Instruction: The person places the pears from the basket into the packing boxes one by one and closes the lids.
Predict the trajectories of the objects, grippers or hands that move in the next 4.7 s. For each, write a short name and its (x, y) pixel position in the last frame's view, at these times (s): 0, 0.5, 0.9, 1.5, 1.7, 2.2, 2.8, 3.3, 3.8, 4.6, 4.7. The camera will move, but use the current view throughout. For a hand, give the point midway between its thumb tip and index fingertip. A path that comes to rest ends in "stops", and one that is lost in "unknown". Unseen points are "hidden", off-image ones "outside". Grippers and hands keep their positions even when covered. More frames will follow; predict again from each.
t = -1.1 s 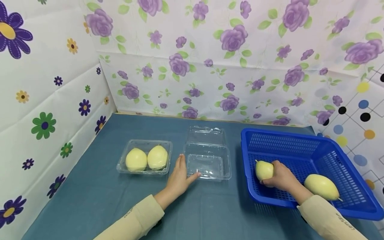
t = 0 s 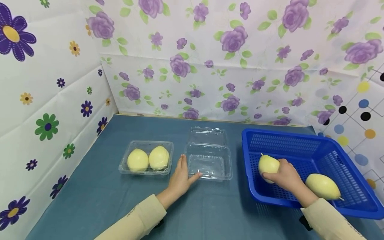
pale yellow pear: (269, 167) (264, 162) (261, 158) (256, 153) (252, 152) (242, 151) (227, 152) (214, 153) (204, 155) (199, 157) (199, 156)
right hand: (266, 167) (261, 162) (258, 159) (252, 154) (249, 153) (239, 152) (224, 153) (212, 153) (201, 155) (197, 156) (197, 156)

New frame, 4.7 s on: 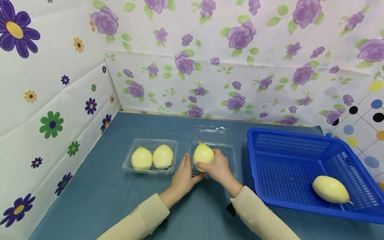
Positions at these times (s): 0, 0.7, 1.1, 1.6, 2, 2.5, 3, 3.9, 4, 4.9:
right hand: (202, 155) (200, 157) (199, 159) (198, 160) (198, 160) (199, 159) (202, 157) (215, 157) (217, 157) (233, 158)

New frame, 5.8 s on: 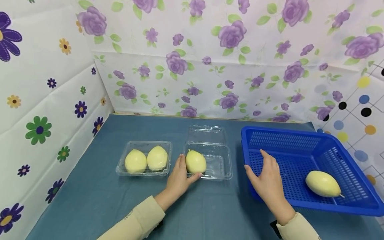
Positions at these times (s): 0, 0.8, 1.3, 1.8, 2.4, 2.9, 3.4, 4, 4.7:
right hand: (250, 157) (276, 160) (292, 164) (305, 166) (314, 174) (315, 175) (315, 180) (316, 182) (315, 184)

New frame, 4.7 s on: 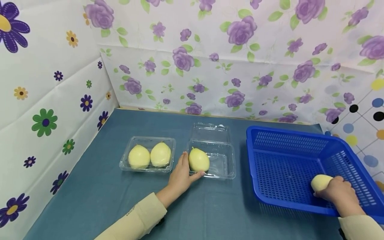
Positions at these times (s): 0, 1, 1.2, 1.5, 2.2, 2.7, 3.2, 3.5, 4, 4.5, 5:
pale yellow pear: (325, 187) (322, 186) (321, 185) (319, 185) (319, 181) (314, 179) (309, 175) (306, 173) (298, 168) (288, 162) (271, 155)
right hand: (321, 188) (318, 186) (316, 186) (316, 185) (316, 183) (310, 180) (305, 177) (301, 175) (296, 170) (284, 164) (267, 158)

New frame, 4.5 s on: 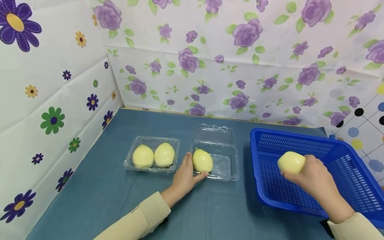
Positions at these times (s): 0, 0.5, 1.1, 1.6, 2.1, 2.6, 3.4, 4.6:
pale yellow pear: (293, 165) (275, 157) (257, 151) (244, 147) (237, 146) (228, 146) (223, 147) (222, 154)
right hand: (289, 167) (271, 160) (253, 152) (241, 148) (233, 147) (226, 147) (221, 149) (219, 152)

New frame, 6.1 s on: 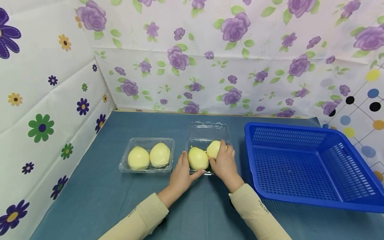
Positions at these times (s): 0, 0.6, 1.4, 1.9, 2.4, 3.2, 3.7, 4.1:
left hand: (193, 159) (193, 159) (193, 159) (193, 159) (193, 159) (184, 148) (185, 138) (187, 131)
right hand: (214, 148) (213, 150) (214, 152) (214, 152) (216, 152) (219, 142) (225, 132) (227, 130)

